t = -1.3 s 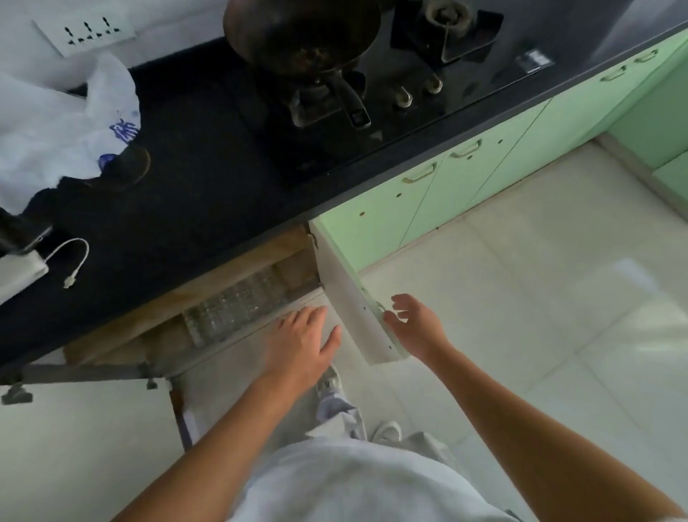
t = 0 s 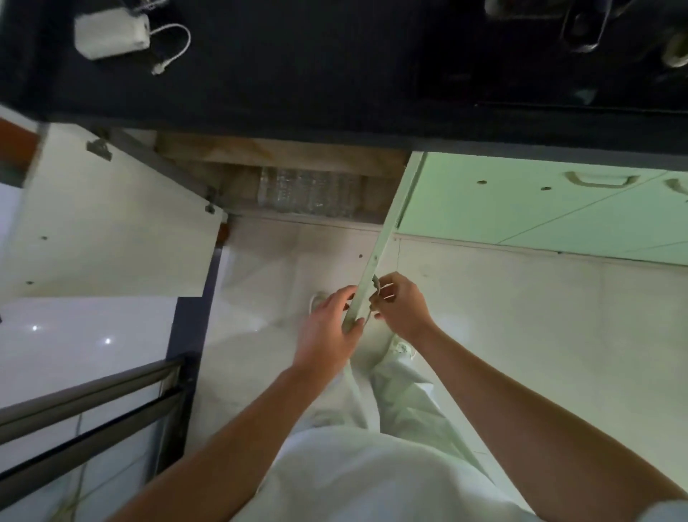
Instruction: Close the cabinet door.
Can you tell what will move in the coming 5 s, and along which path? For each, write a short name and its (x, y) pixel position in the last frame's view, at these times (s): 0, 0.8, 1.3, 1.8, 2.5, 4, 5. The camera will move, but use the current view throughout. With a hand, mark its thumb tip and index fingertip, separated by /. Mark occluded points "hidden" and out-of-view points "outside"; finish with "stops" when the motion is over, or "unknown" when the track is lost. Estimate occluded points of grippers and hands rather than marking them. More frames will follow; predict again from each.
light green cabinet door: (385, 239) (342, 204) (333, 186) stops
light green cabinet door: (107, 221) (107, 221) (107, 221) (107, 221) (107, 221) (107, 221) (81, 209)
left hand: (362, 318)/(358, 288) (245, 220)/(239, 213) (239, 159)/(234, 159) (234, 174)/(232, 161) (231, 271)/(220, 264) outside outside/(1, 260)
right hand: (377, 301)/(377, 292) (289, 226)/(293, 224) (280, 174)/(284, 176) (278, 158)/(281, 191) (311, 240)/(317, 213) outside outside/(5, 231)

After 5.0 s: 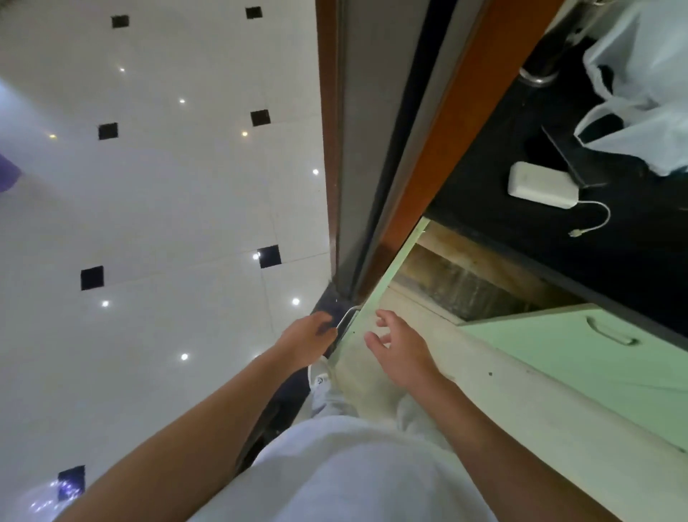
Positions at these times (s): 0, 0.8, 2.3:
light green cabinet door: (382, 285) (415, 304) (509, 284)
left hand: (333, 326)/(334, 324) (403, 355)/(401, 340) (541, 309)/(515, 287)
right hand: (367, 331)/(375, 311) (418, 368)/(426, 349) (603, 366)/(613, 344)

